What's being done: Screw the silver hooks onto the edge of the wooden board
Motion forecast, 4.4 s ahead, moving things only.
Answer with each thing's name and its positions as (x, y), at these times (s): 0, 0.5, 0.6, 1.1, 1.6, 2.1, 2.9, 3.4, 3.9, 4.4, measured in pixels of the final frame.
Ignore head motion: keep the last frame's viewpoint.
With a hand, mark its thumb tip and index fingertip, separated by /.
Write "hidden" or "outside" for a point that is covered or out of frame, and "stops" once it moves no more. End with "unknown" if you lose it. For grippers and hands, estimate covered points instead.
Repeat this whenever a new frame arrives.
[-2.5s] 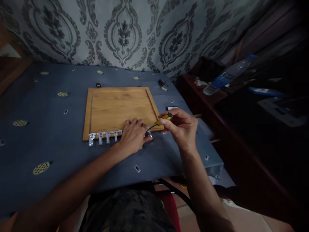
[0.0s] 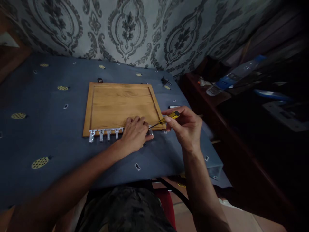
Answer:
yellow and black screwdriver: (166, 120) (164, 118) (167, 117) (168, 118) (165, 119) (165, 119) (175, 118) (167, 119) stops
right hand: (163, 117)/(168, 117) (156, 118)/(168, 118) (165, 113)/(175, 115) (169, 111)/(173, 115) (161, 117)/(166, 113) (157, 118)/(167, 120) (176, 111)/(177, 116) (164, 113)/(168, 119) (160, 120)/(160, 117) (157, 116)/(165, 121)

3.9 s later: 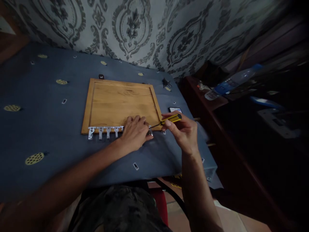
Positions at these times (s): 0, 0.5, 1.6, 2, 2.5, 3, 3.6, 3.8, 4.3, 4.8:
right hand: (163, 121)/(162, 117) (159, 116)/(166, 121) (168, 115)/(167, 120) (166, 117)/(166, 119) (166, 116)/(166, 119) (164, 115)/(165, 117) (162, 117)/(163, 119) (158, 116)/(162, 119) (169, 112)/(169, 118) (167, 113)/(166, 118)

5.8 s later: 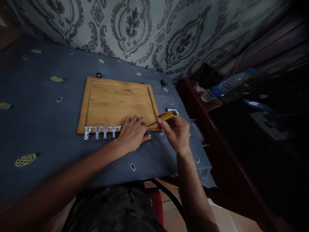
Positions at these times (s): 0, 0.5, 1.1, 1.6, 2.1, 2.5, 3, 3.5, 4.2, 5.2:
yellow and black screwdriver: (162, 119) (163, 119) (170, 116) (167, 120) (164, 120) (163, 119) (163, 119) (167, 118) (163, 118) (167, 117)
right hand: (156, 118)/(158, 120) (156, 117)/(158, 118) (168, 112)/(168, 115) (164, 116)/(165, 119) (159, 117)/(161, 119) (157, 118)/(159, 118) (157, 118)/(159, 119) (164, 116)/(164, 117) (157, 117)/(158, 117) (165, 114)/(164, 116)

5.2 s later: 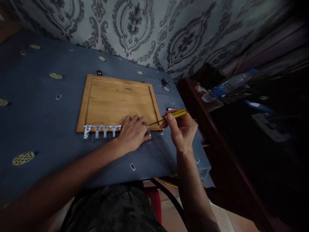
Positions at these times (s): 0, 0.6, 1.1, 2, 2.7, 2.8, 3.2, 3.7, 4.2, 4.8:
right hand: (166, 114)/(165, 115) (165, 116)/(165, 117) (162, 117)/(161, 119) (160, 118)/(159, 119) (160, 119)/(159, 119) (161, 119)/(159, 119) (160, 119)/(159, 118) (157, 120)/(161, 122) (160, 121)/(159, 120) (157, 118)/(162, 122)

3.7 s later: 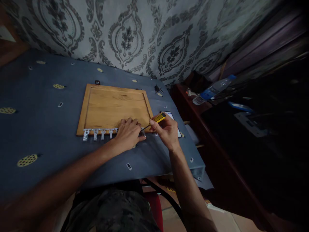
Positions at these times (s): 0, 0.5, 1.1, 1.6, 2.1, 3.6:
yellow and black screwdriver: (154, 122) (155, 121) (155, 122) (167, 115) (158, 121) (164, 120)
left hand: (144, 137)/(139, 130) (144, 137)/(139, 130) (144, 137)/(139, 130) (144, 137)/(139, 131) (144, 137)/(139, 131) (138, 114)/(136, 117)
right hand: (148, 121)/(153, 123) (151, 121)/(151, 121) (148, 119)/(154, 123) (165, 108)/(167, 116) (155, 117)/(158, 123) (170, 114)/(168, 114)

